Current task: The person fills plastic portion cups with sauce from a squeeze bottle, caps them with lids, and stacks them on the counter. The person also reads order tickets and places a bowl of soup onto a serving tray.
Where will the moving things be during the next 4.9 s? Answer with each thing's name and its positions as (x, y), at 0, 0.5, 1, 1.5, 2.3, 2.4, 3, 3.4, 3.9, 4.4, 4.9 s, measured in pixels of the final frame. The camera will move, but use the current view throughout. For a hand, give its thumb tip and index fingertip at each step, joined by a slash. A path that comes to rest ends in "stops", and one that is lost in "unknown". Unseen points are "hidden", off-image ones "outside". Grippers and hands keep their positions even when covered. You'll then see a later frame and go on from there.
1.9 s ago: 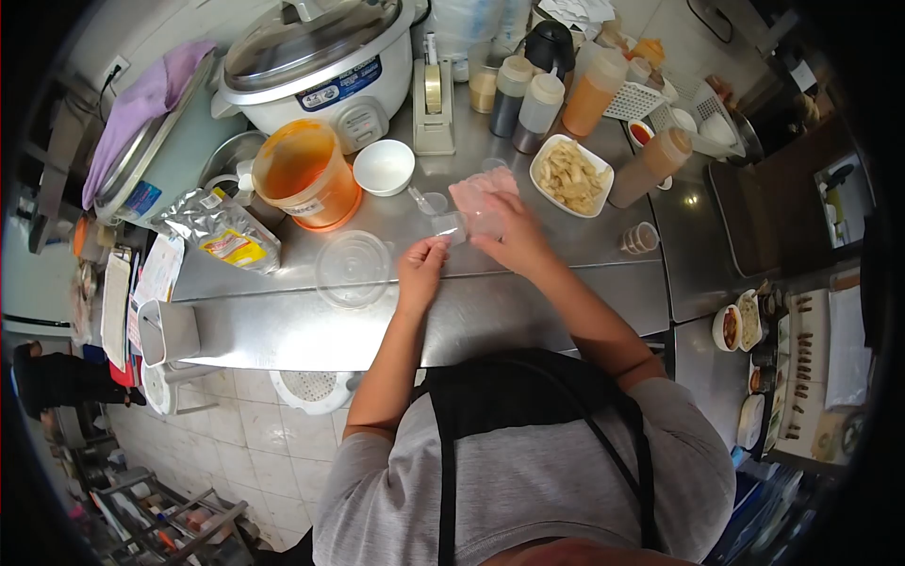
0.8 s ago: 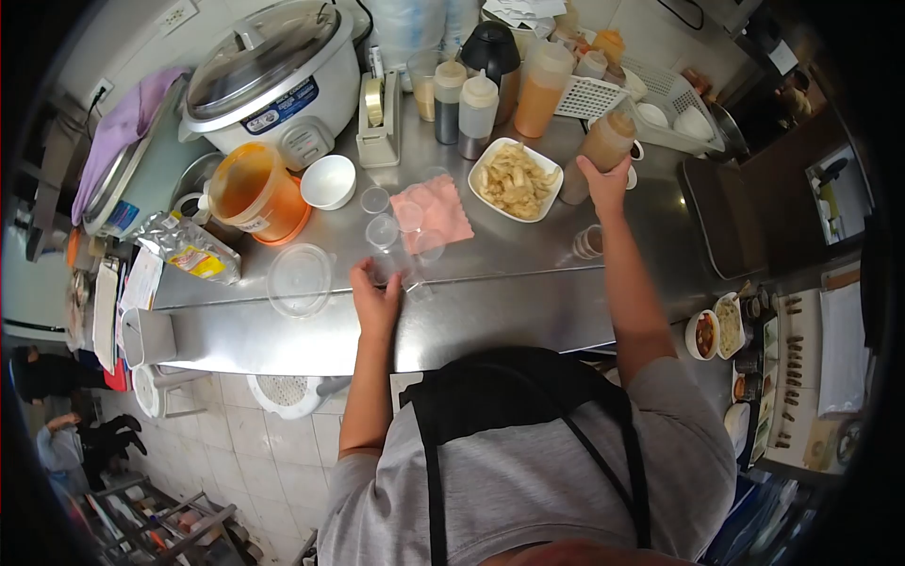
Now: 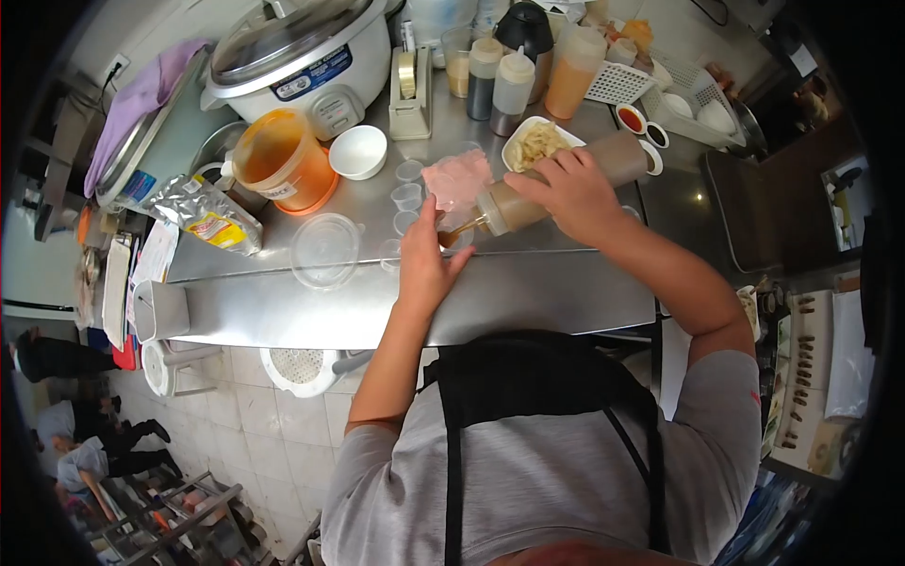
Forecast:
large squeeze bottle of brown sauce: (559, 184) (538, 202) (543, 164) (539, 179) (539, 179) (539, 179) (539, 179) (517, 176) (511, 196) (536, 205) (552, 184)
clear plastic portion cup with lid: (454, 236) (436, 225) (505, 247) (591, 258) (636, 231) (633, 237) (635, 214) stops
clear plastic portion cup with lid: (392, 256) (392, 256) (392, 256) (392, 256) (392, 256) (392, 256) (392, 256) (391, 245) (411, 227) (422, 223) (449, 225)
left hand: (469, 251)/(429, 195) (456, 239)/(411, 188) (534, 274)/(490, 201) (602, 282)/(604, 215) (655, 208)/(642, 222) (651, 215)/(638, 228) (441, 252)/(410, 232) (408, 255)/(379, 232) (420, 245)/(387, 197) (435, 240)/(398, 194) (476, 244)/(422, 193)
right hand: (546, 191)/(515, 176) (538, 215)/(516, 173) (541, 209)/(588, 163) (607, 242)/(591, 254) (658, 214)/(645, 217) (653, 219)/(637, 223) (640, 194)/(652, 188) (507, 206)/(527, 151) (504, 197)/(471, 178) (535, 208)/(502, 182) (538, 205)/(570, 162)

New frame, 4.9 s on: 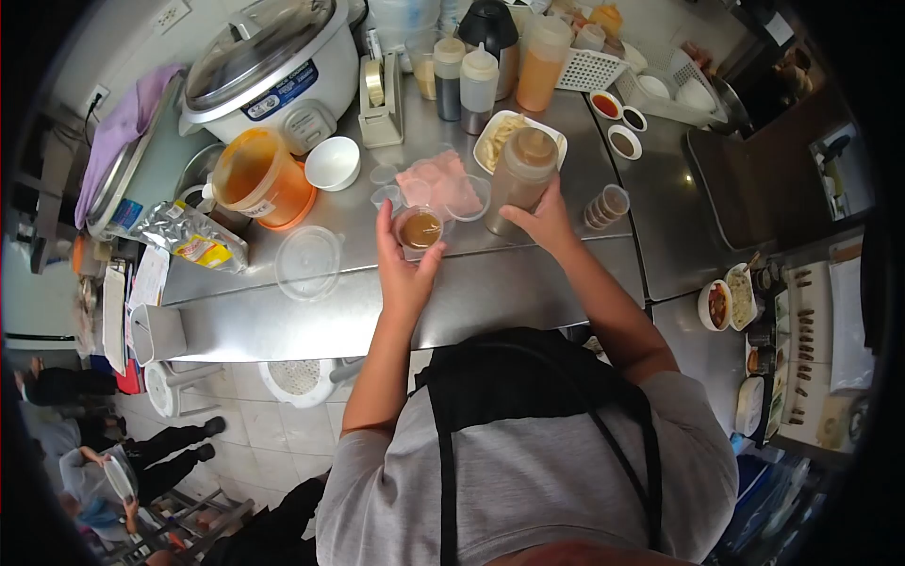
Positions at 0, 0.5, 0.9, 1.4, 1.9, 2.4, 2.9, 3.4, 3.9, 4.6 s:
large squeeze bottle of brown sauce: (520, 178) (520, 176) (520, 176) (520, 176) (520, 176) (517, 176) (520, 198) (526, 204) (515, 168) (516, 181)
clear plastic portion cup with lid: (419, 229) (540, 245) (592, 232) (627, 190) stops
clear plastic portion cup with lid: (441, 224) (441, 224) (441, 224) (441, 224) (442, 222) (422, 222) (422, 232) (416, 230) (409, 220) (565, 264)
left hand: (445, 245)/(388, 200) (551, 269)/(534, 205) (587, 196)/(589, 221) (639, 156)/(629, 181) (472, 236)/(448, 214) (421, 217)/(418, 209) (399, 219)/(428, 230) (394, 217)/(422, 227) (403, 202)/(440, 218) (585, 246)/(589, 272)
right hand: (507, 201)/(537, 155) (556, 225)/(534, 239) (608, 223)/(606, 217) (647, 173)/(635, 181) (629, 179)/(632, 174) (497, 208)/(526, 160) (508, 200)/(479, 186) (518, 208)/(489, 189) (506, 208)/(544, 151) (587, 270)/(596, 261)

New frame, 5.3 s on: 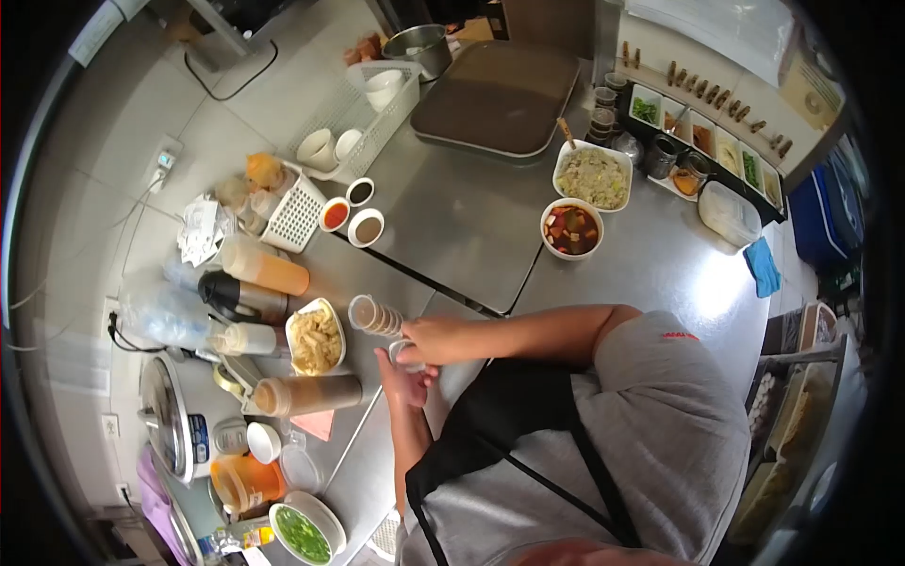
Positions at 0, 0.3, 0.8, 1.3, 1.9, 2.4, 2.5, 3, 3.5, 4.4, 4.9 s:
clear plastic portion cup with lid: (407, 355) (400, 348) (355, 319) (359, 311) stops
small squeeze bottle of dark oil: (249, 340) (249, 340) (249, 340) (249, 340) (249, 340) (249, 340) (257, 340) (189, 371) (234, 512) (247, 446) (248, 378)
left hand: (373, 346)/(414, 345) (369, 348)/(404, 348) (339, 317)/(367, 323) (387, 320)/(350, 307) (338, 449)/(329, 441) outside outside outside/(301, 556) (298, 565)/(293, 550) (293, 555)/(294, 541) (292, 552)/(301, 538)
right hand: (404, 358)/(417, 348) (394, 356)/(404, 339) (356, 319)/(370, 317) (345, 301)/(357, 295) (333, 455)/(341, 450) (265, 360)/(246, 321) (265, 354)/(249, 319) (203, 380)/(178, 361) (243, 516)/(240, 526) (262, 457)/(234, 441) (260, 442)/(250, 423)

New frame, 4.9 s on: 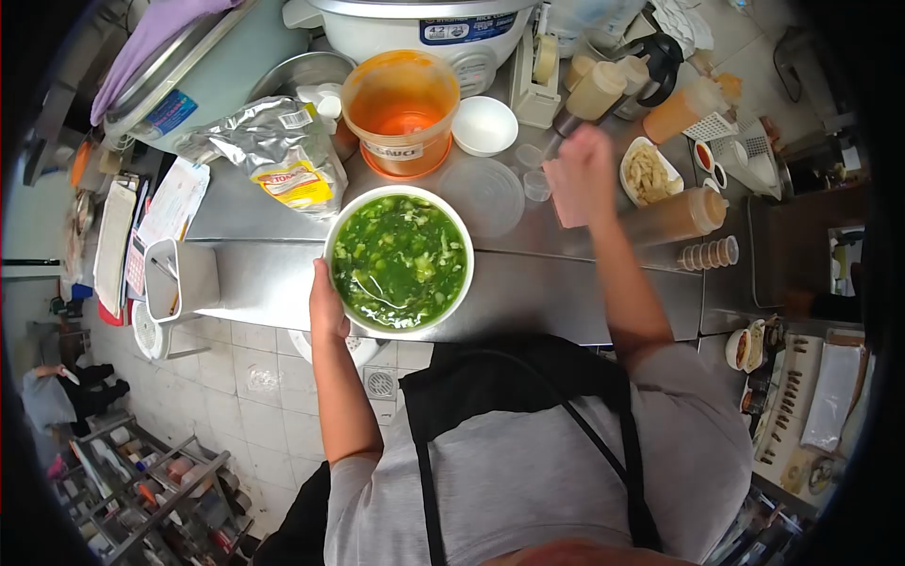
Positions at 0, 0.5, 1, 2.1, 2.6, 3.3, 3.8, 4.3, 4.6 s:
white bowl of green soup: (400, 262) (418, 266) (761, 199) (781, 245) (773, 252) stops
left hand: (315, 259)/(343, 252) (323, 268)/(351, 256) (751, 100)/(725, 129) (780, 213)/(773, 219) (777, 223)/(768, 221) unknown
right hand: (559, 150)/(578, 128) (500, 228)/(473, 224) (816, 204)/(774, 191) (795, 266)/(784, 260) (784, 266)/(771, 266) (797, 259)/(796, 254) (747, 278)/(748, 265) (739, 279)/(737, 268) (734, 268)/(731, 259)

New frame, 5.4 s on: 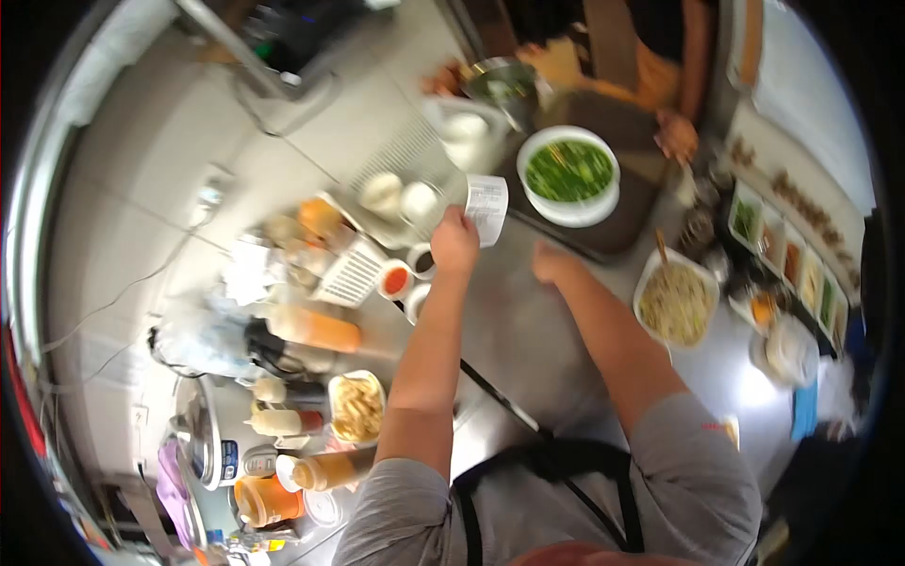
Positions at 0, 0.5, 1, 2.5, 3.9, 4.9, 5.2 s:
large squeeze bottle of brown sauce: (334, 470) (334, 470) (334, 470) (323, 475) (314, 487) (300, 502) (300, 502)
clear plastic portion cup with lid: hidden hidden hidden (318, 485) (310, 501) (336, 534) (369, 515)
white paper order ticket: (485, 209) outside hidden hidden hidden hidden hidden
left hand: (467, 217)/(461, 215) outside/(173, 5) (134, 12)/(136, 33) (326, 493)/(316, 485) (322, 505)/(291, 499) (350, 544)/(310, 527) (382, 527)/(342, 508)
right hand: (534, 262)/(537, 245) (528, 254)/(543, 261) (540, 255)/(541, 257) (344, 489)/(341, 445) (323, 485)/(301, 480) (320, 515)/(335, 523) (354, 513)/(379, 510)

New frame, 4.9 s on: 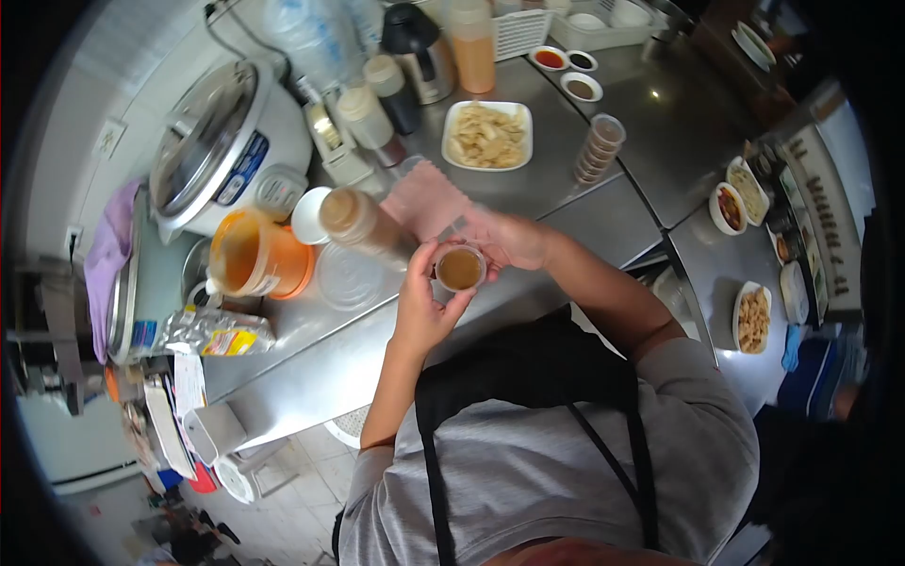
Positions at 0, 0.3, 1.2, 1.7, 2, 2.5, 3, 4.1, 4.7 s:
large squeeze bottle of brown sauce: (365, 228) (365, 228) (365, 228) (365, 228) (365, 228) (363, 226) (326, 247) (328, 190) (338, 193)
clear plastic portion cup with lid: (458, 269) (542, 230) (619, 101) (602, 121) (611, 122) stops
clear plastic portion cup with lid: hidden hidden hidden (408, 169) (404, 174) (373, 335) (339, 323) (289, 274) (436, 229)
left hand: (471, 292)/(431, 240) (555, 252)/(532, 195) (605, 58)/(602, 85) (417, 171)/(387, 175) (423, 173)/(404, 171) (351, 324)/(379, 323) (320, 315)/(345, 310) (276, 262)/(297, 262) (413, 203)/(453, 215)
right hand: (464, 215)/(451, 254) (542, 211)/(540, 234) (621, 82)/(616, 97) (604, 104)/(603, 108) (635, 86)/(633, 83) (377, 267)/(365, 189) (329, 252)/(305, 267) (346, 214)/(351, 162) (434, 214)/(444, 214)

